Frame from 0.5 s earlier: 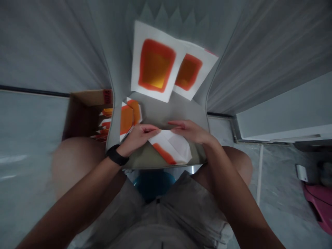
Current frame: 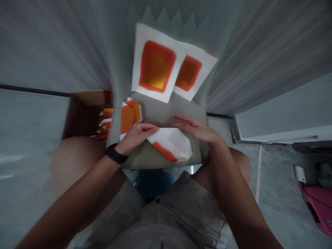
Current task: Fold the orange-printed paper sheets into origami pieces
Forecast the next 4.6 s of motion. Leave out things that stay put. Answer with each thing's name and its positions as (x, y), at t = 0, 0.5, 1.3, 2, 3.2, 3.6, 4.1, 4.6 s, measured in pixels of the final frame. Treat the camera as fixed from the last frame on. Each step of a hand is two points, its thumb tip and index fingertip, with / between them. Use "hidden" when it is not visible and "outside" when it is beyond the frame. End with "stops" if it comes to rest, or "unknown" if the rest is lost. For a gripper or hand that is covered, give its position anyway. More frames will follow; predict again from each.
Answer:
orange and white folded paper piece: (171, 144) (175, 145) (167, 140) (170, 139) stops
left hand: (160, 129)/(160, 130) (164, 134)/(161, 139) (157, 151)/(156, 152) (159, 160)/(164, 154) (162, 157)/(163, 156) (162, 155)/(162, 150) (164, 166)/(167, 151) (164, 166)/(167, 151)
right hand: (177, 125)/(171, 118) (173, 129)/(167, 126) (165, 160)/(158, 154) (168, 161)/(164, 157) (171, 153)/(170, 152) (171, 149)/(173, 149) (171, 149)/(173, 150) (172, 151)/(171, 147)

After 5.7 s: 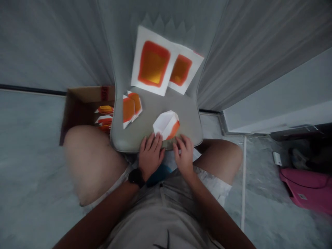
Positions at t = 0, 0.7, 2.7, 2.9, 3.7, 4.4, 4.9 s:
orange and white folded paper piece: (167, 125) (165, 125) (173, 132) (172, 133) (170, 136) stops
left hand: (163, 149)/(163, 134) (163, 149)/(163, 135) (161, 148)/(164, 135) (159, 146)/(163, 136) (156, 147)/(161, 139) (157, 151)/(163, 144) (159, 146)/(162, 143)
right hand: (174, 143)/(174, 136) (175, 131)/(176, 142) unknown

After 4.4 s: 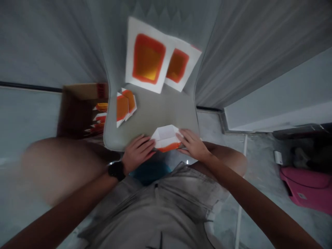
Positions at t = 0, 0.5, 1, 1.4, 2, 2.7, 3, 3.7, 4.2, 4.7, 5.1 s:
orange and white folded paper piece: (167, 138) (166, 138) (166, 133) (165, 135) (166, 143) (166, 138) (166, 136) (167, 137) (169, 136) (164, 149) (159, 130)
left hand: (152, 151)/(158, 144) (153, 147)/(157, 143) (153, 134)/(154, 133) (153, 136)/(153, 135) (151, 149)/(157, 146) (153, 145)/(156, 143) (154, 137)/(155, 134) (155, 139)/(160, 133) (162, 143)/(165, 137) (162, 148)/(155, 152) (159, 126)/(160, 130)
right hand: (177, 150)/(175, 135) (180, 143)/(173, 136) (176, 131)/(176, 134) (176, 135)/(177, 137) (178, 151)/(173, 147) (179, 146)/(175, 144) (177, 135)/(177, 135) (178, 138)/(178, 132) (175, 140)/(172, 137) (170, 145)/(171, 148) (171, 122)/(170, 125)

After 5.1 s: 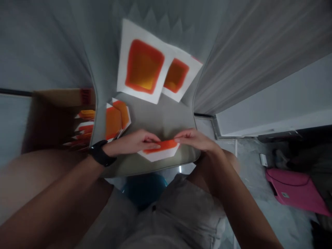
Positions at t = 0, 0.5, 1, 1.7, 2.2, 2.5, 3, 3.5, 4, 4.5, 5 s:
orange and white folded paper piece: (161, 149) (159, 134) (161, 131) (163, 121) (161, 119) (160, 120) (163, 132) (161, 133) (156, 168) (153, 160) (154, 160)
left hand: (161, 146)/(160, 149) (159, 131)/(157, 139) (159, 134)/(156, 141) (157, 125)/(157, 127) (152, 121)/(155, 129) (152, 120)/(154, 129) (139, 124)/(143, 121) (138, 126)/(141, 126) (142, 176)/(140, 180) (146, 172)/(146, 173) (143, 162)/(138, 155)
right hand: (175, 141)/(172, 142) (166, 114)/(165, 126) (166, 114)/(166, 124) (174, 105)/(172, 117) (177, 110)/(176, 122) (170, 117)/(169, 126) (175, 131)/(170, 134) (178, 132)/(172, 137) (171, 153)/(166, 163) (167, 152)/(163, 162) (165, 162)/(158, 155)

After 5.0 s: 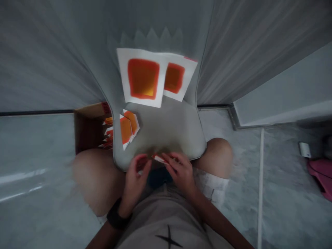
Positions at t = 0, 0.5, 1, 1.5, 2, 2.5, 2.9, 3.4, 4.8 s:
orange and white folded paper piece: (158, 159) (159, 159) (158, 163) (160, 164) (160, 165) (154, 136) (145, 128) (146, 128) (131, 123)
stack of folded orange paper pieces: (128, 127) (128, 127) (128, 127) (128, 127) (128, 127) (130, 126) (132, 127) (137, 125) (131, 121)
left hand: (149, 161)/(146, 154) (149, 165)/(152, 166) (154, 172)/(157, 169) (158, 161)/(162, 160) (151, 158)/(154, 159) (127, 124)/(120, 122) (129, 126)/(125, 124) (138, 125)/(132, 121) (124, 120)/(124, 115)
right hand: (166, 161)/(160, 156) (171, 161)/(167, 152) (166, 156)/(166, 162) (167, 155)/(165, 161) (167, 157)/(169, 166) (155, 129)/(156, 132) (143, 120)/(147, 123) (147, 119)/(149, 123) (135, 120)/(135, 122)

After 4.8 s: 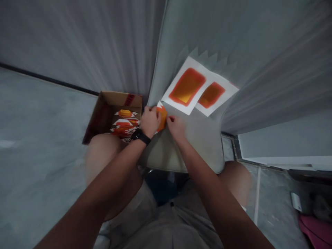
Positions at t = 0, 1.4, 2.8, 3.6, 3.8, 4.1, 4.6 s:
flat white paper with orange square: (187, 86) (187, 86) (186, 93) (179, 110) (180, 115) (188, 116) (193, 73)
left hand: (159, 113)/(158, 110) (162, 128)/(160, 116) (188, 71)/(181, 70) (184, 98)/(177, 97) (187, 102)/(181, 101) (197, 101)/(194, 103) (190, 59)/(184, 65)
right hand: (168, 117)/(165, 119) (164, 107)/(161, 110) (207, 164)/(202, 164) stops

